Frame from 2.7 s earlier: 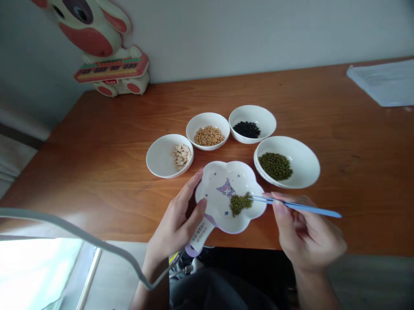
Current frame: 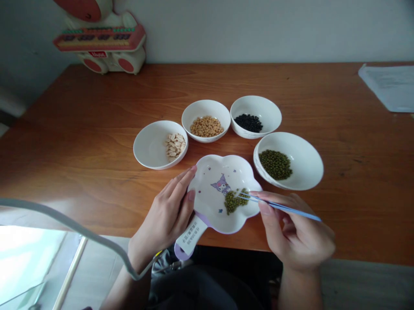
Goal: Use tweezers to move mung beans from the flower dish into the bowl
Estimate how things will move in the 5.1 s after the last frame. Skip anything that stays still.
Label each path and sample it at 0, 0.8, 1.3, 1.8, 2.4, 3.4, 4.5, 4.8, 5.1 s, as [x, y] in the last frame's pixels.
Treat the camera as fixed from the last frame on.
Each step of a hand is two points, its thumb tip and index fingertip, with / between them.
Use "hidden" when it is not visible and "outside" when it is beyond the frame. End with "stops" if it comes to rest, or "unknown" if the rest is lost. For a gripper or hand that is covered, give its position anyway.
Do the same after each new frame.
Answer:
blue tweezers: [278, 206] [267, 198] [265, 198] [346, 206] [269, 196] stops
right hand: [258, 204]/[257, 197] [254, 199]/[249, 194] [253, 199]/[247, 194] [313, 197]/[326, 187] [253, 197]/[251, 191] stops

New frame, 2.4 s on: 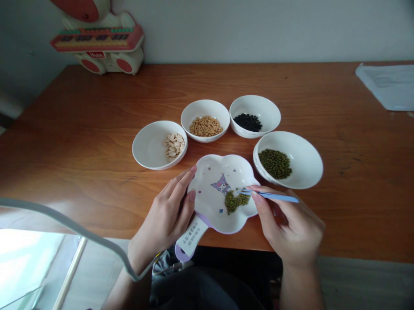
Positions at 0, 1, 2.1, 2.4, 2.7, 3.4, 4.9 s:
blue tweezers: [269, 195] [270, 195] [269, 195] [269, 195] [268, 194] [331, 227] [265, 196]
right hand: [254, 197]/[251, 191] [255, 196]/[251, 191] [254, 196]/[251, 190] [255, 196]/[252, 189] [253, 197]/[251, 191] [290, 202]/[299, 195] [251, 197]/[246, 192]

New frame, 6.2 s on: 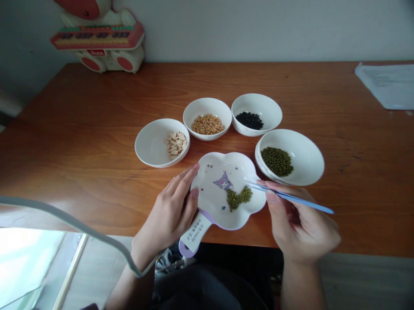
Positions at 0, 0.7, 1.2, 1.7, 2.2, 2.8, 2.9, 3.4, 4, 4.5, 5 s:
blue tweezers: [289, 196] [233, 185] [231, 175] [229, 175] [325, 199] [278, 216] [264, 210] [260, 209] [259, 208] [260, 208] [349, 210]
right hand: [264, 194]/[265, 184] [227, 183]/[219, 176] [223, 177]/[220, 171] [222, 176]/[218, 170] [287, 186]/[298, 180] [259, 209]/[262, 200] [253, 209]/[253, 200] [251, 208]/[248, 200] [249, 208]/[246, 200] [250, 209]/[247, 199] [313, 200]/[338, 192]

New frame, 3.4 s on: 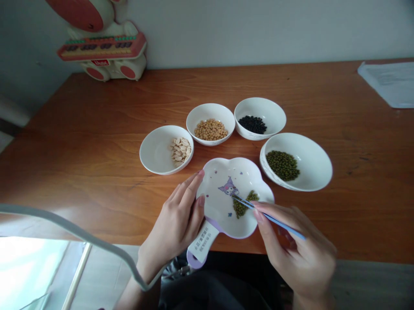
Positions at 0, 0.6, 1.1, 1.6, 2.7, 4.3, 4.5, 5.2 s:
blue tweezers: [268, 216] [267, 215] [268, 215] [363, 218] [287, 210] hidden [297, 222] [271, 212]
right hand: [258, 214]/[255, 207] [256, 215]/[253, 207] [257, 215]/[254, 206] [323, 206]/[350, 199] [274, 208]/[273, 198] unknown

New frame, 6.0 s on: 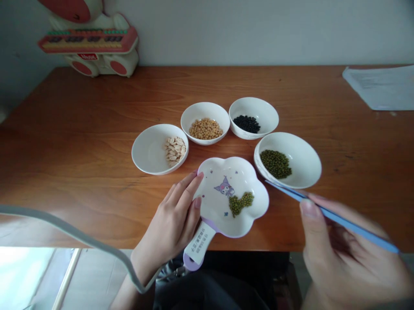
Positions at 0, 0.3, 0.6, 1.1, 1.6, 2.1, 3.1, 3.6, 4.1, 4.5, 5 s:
blue tweezers: [329, 214] [267, 219] [266, 216] [292, 218] [307, 228] [270, 218] [287, 214] [343, 194] [333, 192] [328, 191] [328, 191]
right hand: [293, 206]/[303, 197] [255, 220]/[254, 210] [254, 216]/[252, 207] [269, 212]/[271, 205] [279, 218]/[285, 210] [258, 218]/[256, 209] [269, 211]/[272, 204] [322, 190]/[323, 181] [333, 194]/[316, 181] [322, 192]/[310, 180] [324, 192]/[311, 180]

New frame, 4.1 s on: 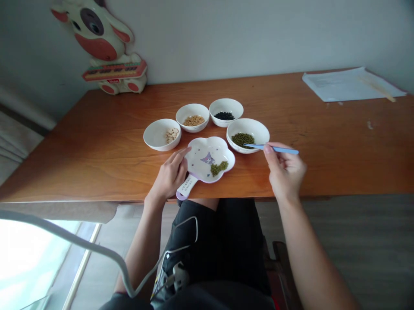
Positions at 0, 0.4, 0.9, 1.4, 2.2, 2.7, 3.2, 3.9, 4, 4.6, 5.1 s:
blue tweezers: [272, 148] [270, 148] [270, 148] [269, 149] [269, 148] [256, 161] [262, 151] [255, 153] [255, 155] [254, 155] [256, 159]
right hand: [267, 146]/[266, 145] [263, 147]/[263, 146] [263, 147]/[264, 146] [263, 146]/[264, 146] [263, 146]/[264, 145] [247, 161]/[247, 154] [256, 152]/[249, 152] [241, 153]/[245, 149] [242, 153]/[244, 151] [239, 158]/[235, 149] [240, 161]/[238, 154]

